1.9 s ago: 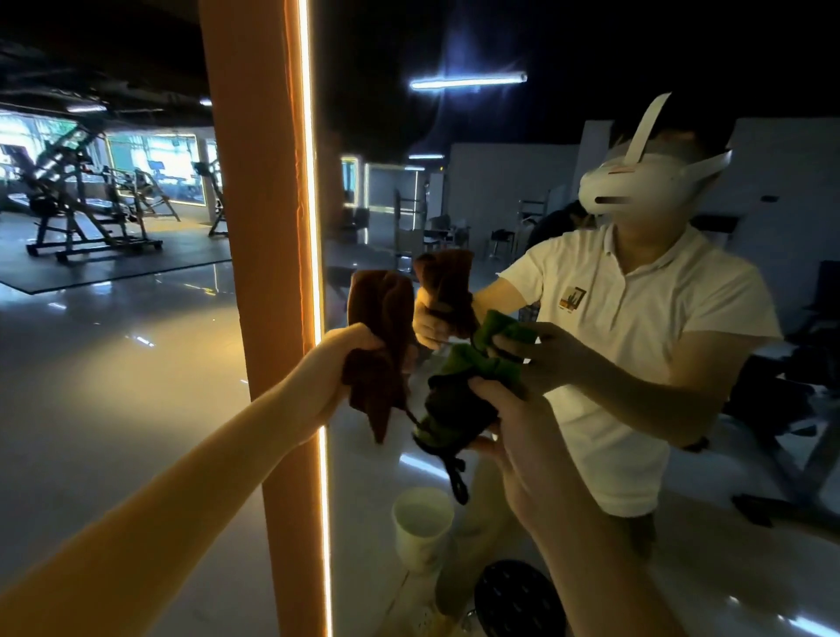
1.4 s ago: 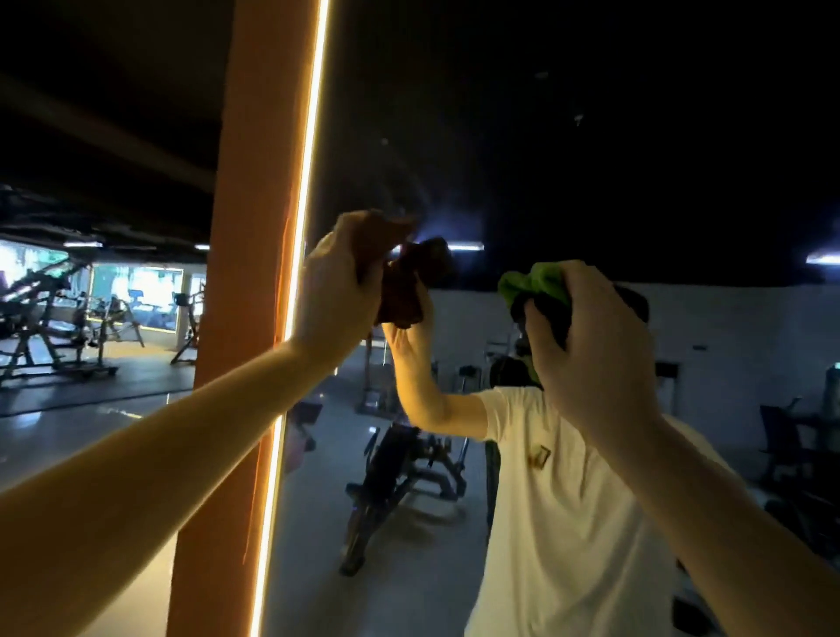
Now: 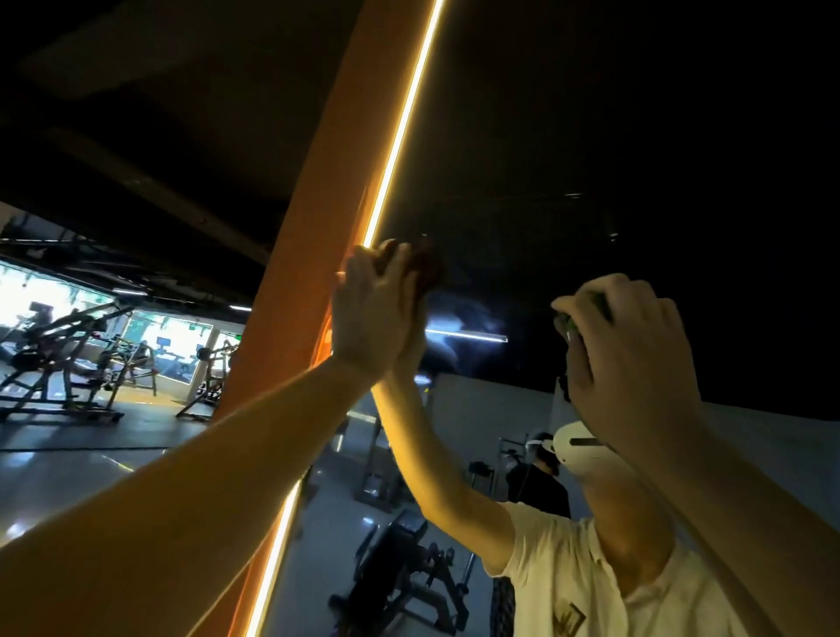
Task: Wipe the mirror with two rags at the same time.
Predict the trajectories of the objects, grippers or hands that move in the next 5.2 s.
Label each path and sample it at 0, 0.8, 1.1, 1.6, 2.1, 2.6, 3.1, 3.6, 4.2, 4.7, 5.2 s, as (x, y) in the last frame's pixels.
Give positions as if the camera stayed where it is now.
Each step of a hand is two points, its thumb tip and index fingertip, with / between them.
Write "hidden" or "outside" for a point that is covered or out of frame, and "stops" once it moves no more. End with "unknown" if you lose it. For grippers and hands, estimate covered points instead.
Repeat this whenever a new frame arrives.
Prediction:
brown rag: (400, 263) (402, 290) (472, 363) (434, 413) (409, 432) (381, 445) (359, 468) (384, 393) (407, 371) (422, 306) (383, 315)
green rag: (584, 322) (584, 331) (580, 333) (578, 334) (546, 351) (497, 369) (487, 372) (479, 387) (488, 412) (488, 424) (485, 437)
left hand: (405, 274)/(397, 253) (401, 294)/(393, 278) (476, 377)/(491, 328) (447, 435)/(458, 408) (396, 459)/(429, 438) (379, 469)/(399, 439) (356, 478)/(380, 446) (376, 429)/(394, 412) (404, 403)/(423, 372) (424, 328)/(442, 293) (383, 341)/(402, 315)
right hand: (579, 348)/(574, 307) (582, 365)/(576, 316) (581, 363)/(575, 316) (582, 360)/(574, 320) (548, 367)/(536, 328) (498, 386)/(490, 353) (486, 387)/(486, 340) (484, 403)/(476, 361) (466, 435)/(495, 377) (486, 446)/(493, 386) (485, 455)/(494, 400)

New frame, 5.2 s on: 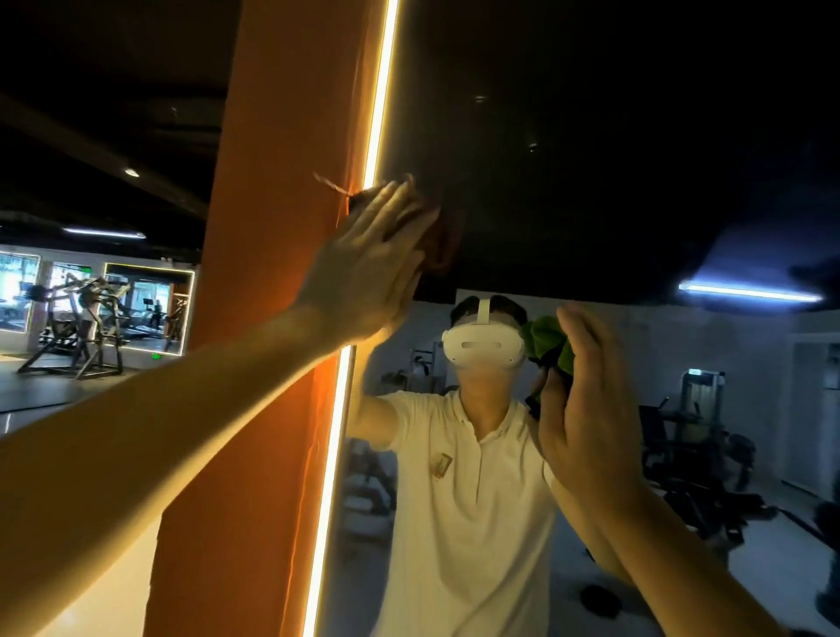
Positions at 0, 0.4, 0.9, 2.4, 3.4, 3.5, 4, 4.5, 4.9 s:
brown rag: (409, 226) (405, 445) (399, 406) (426, 533) (408, 452) (400, 551) (397, 442) outside outside
green rag: (554, 348) (532, 359) (521, 363) (527, 447) (528, 526) (518, 545) (508, 590) (509, 619) (504, 624)
left hand: (416, 257)/(428, 227) (367, 472)/(416, 441) (397, 441)/(414, 385) (397, 548)/(452, 530) (406, 490)/(422, 442) (399, 594)/(419, 549) (409, 475)/(413, 426) outside outside
right hand: (553, 365)/(564, 311) (533, 373)/(541, 321) (522, 374)/(531, 326) (525, 455)/(540, 399) (525, 535)/(553, 481) (517, 560)/(545, 506) (509, 604)/(513, 560) outside/(511, 589) outside/(502, 595)

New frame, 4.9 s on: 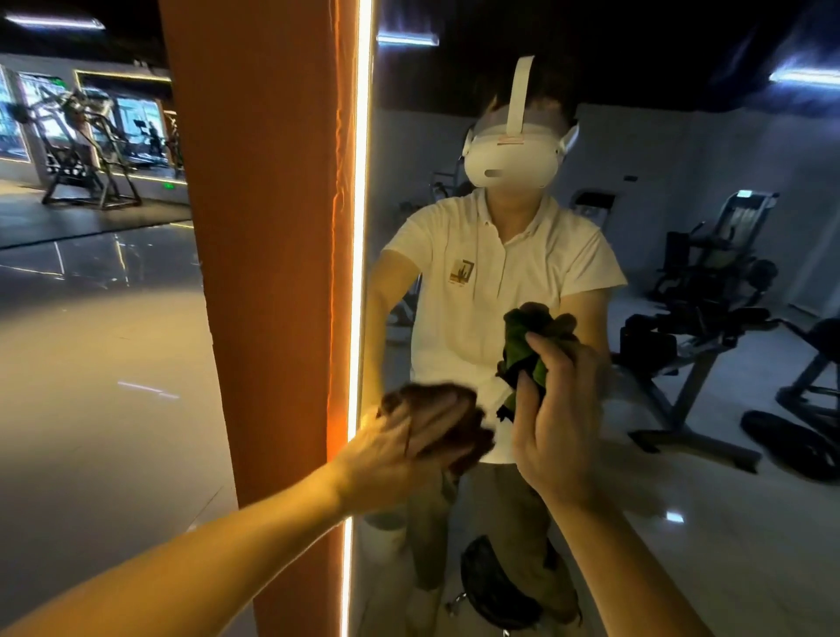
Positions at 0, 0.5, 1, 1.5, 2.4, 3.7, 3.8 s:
brown rag: (440, 423) (479, 185) outside outside (504, 279) (467, 352) (479, 440)
green rag: (533, 355) (578, 198) (611, 121) (621, 128) (630, 203) (563, 362) (559, 388)
left hand: (432, 441)/(473, 430) (481, 233)/(503, 161) outside outside (474, 306)/(533, 279) (478, 380)/(479, 336) (474, 458)/(502, 428)
right hand: (526, 369)/(533, 334) (580, 204)/(593, 155) (622, 119)/(638, 66) (627, 124)/(637, 72) (637, 201)/(650, 154) (565, 368)/(566, 331) (560, 393)/(558, 360)

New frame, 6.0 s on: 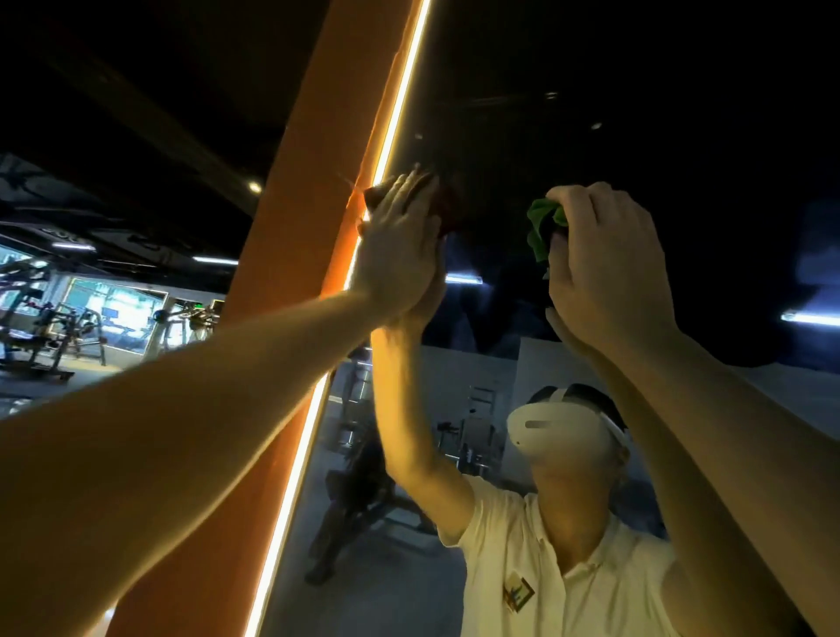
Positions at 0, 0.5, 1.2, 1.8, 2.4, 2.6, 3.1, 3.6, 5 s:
brown rag: (413, 204) (418, 213) (574, 312) (549, 401) (441, 425) (449, 257) (413, 241) (397, 378) (450, 243)
green rag: (549, 223) (544, 235) (645, 239) (633, 249) (559, 305) (557, 302) (559, 308) (560, 305) (625, 288)
left hand: (424, 217)/(427, 181) (433, 237)/(436, 203) (562, 345)/(585, 295) (547, 441)/(587, 386) (434, 456)/(464, 409) (450, 270)/(457, 227) (429, 253)/(431, 217) (400, 399)/(402, 345) (452, 261)/(451, 214)
right hand: (559, 235)/(560, 195) (558, 245)/(556, 201) (648, 251)/(656, 211) (640, 262)/(646, 220) (569, 328)/(571, 282) (568, 329)/(567, 285) (570, 330)/(569, 290) (574, 323)/(573, 283) (632, 290)/(638, 256)

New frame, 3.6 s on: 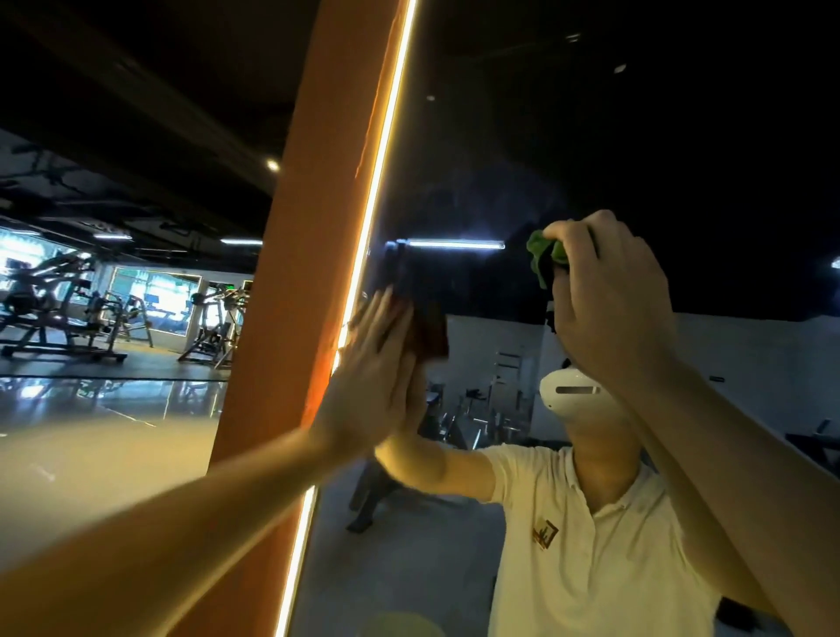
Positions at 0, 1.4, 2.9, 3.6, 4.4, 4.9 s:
brown rag: (407, 328) (450, 204) (461, 543) (492, 589) (376, 623) (519, 416)
green rag: (549, 253) (606, 233) (536, 483) (593, 551) (544, 599) (660, 433)
left hand: (411, 346)/(411, 300) (452, 221)/(450, 177) (471, 582)/(478, 515) outside/(531, 571) outside/(404, 590) (534, 456)/(550, 396)
right hand: (563, 269)/(560, 232) (612, 234)/(618, 203) (548, 480)/(530, 448) (598, 549)/(587, 515) (542, 610)/(533, 566) (674, 444)/(672, 407)

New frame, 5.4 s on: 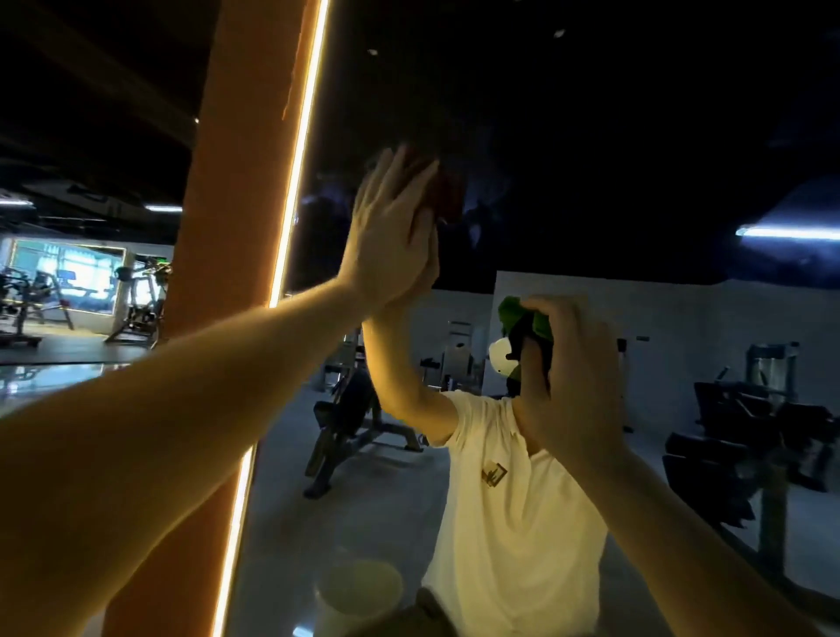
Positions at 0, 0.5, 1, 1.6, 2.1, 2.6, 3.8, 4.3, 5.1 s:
brown rag: (420, 190) (379, 216) (324, 397) (356, 555) (297, 435) (326, 595) outside outside outside
green rag: (529, 335) (486, 357) (476, 387) (457, 557) (450, 594) (403, 631) outside outside outside
left hand: (418, 208)/(426, 159) (385, 234)/(388, 187) (334, 425)/(337, 373) (404, 594)/(384, 522) (312, 453)/(301, 407) (334, 622)/(335, 561) outside outside outside
right hand: (529, 339)/(526, 307) (490, 361)/(485, 331) (477, 387)/(470, 356) (449, 585)/(443, 550) (454, 631)/(447, 563) outside/(405, 596) outside/(505, 630) outside outside

